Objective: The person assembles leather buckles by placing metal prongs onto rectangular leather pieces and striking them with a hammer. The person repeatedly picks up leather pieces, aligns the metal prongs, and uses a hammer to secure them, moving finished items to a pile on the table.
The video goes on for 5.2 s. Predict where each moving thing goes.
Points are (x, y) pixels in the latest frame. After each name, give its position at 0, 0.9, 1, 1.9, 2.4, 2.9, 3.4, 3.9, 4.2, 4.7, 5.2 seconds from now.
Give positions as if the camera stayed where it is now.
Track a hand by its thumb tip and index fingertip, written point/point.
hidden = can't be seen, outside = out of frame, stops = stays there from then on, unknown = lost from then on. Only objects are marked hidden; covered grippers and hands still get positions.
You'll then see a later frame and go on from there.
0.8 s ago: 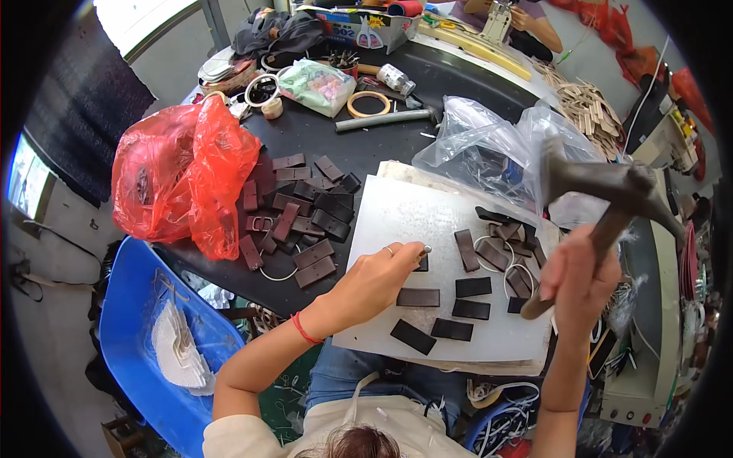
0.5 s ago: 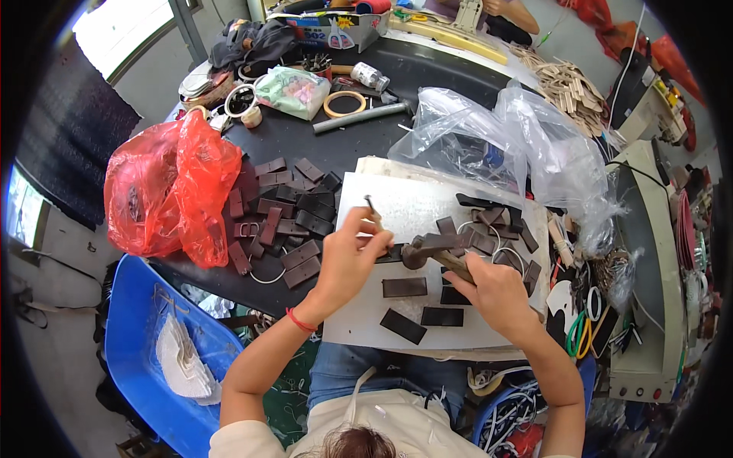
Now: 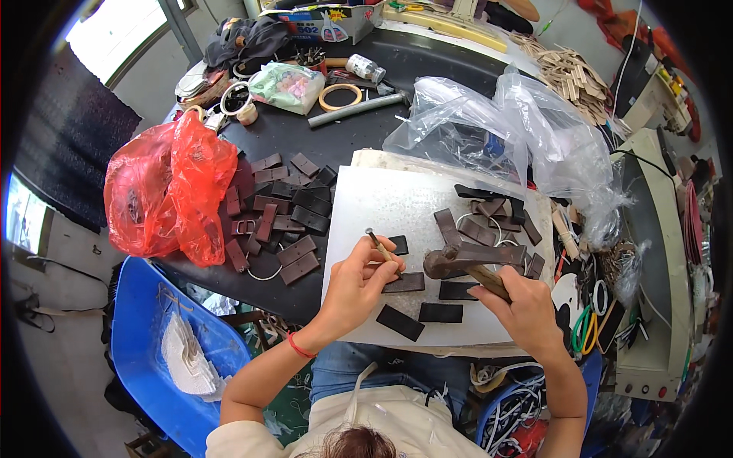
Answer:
hammer with wooden handle: (476, 271) (464, 287) (463, 287) (475, 299) (475, 307) (455, 320) (510, 278) (451, 320) (450, 319) (480, 282) (497, 323)
slim metal punch: (381, 248) (389, 250) (391, 253) (395, 242) (369, 287) (364, 285) (397, 287) (371, 277) (376, 280) (405, 273) (434, 266)
left hand: (393, 263)/(392, 251) (398, 267)/(397, 256) (400, 271)/(398, 261) (403, 267)/(400, 251) (372, 313)/(374, 280) (373, 295)/(372, 280) (393, 307)/(394, 291) (385, 297)/(379, 282) (385, 301)/(382, 288) (395, 318)/(398, 301) (440, 282)/(441, 267)
right hand: (474, 293)/(496, 287) (461, 304)/(488, 299) (461, 304)/(489, 299) (470, 317)/(497, 314) (468, 327)/(490, 321) (450, 338)/(478, 331) (496, 311)/(515, 305) (450, 339)/(479, 334) (449, 338)/(477, 334) (474, 313)/(499, 313) (492, 338)/(518, 338)

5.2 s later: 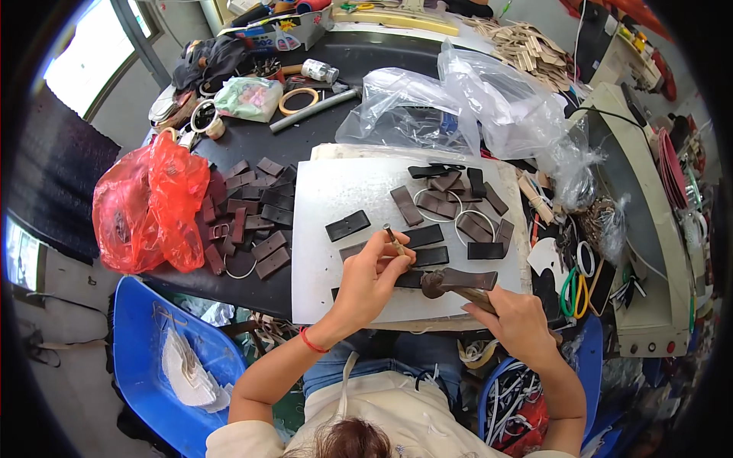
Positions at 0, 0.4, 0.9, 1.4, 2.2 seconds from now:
hammer with wooden handle: (471, 293) (470, 292) (492, 250) (470, 291) (493, 253)
slim metal punch: (396, 243) (396, 249) (400, 248) (403, 248) (413, 245)
left hand: (404, 258)/(404, 243) (404, 262)/(404, 251) (418, 275)/(420, 263) (408, 263)/(405, 249) (418, 269)/(410, 253)
right hand: (468, 309)/(495, 306) (469, 308)/(493, 304) (492, 271)/(508, 270) (469, 305)/(491, 301) (491, 274)/(515, 272)

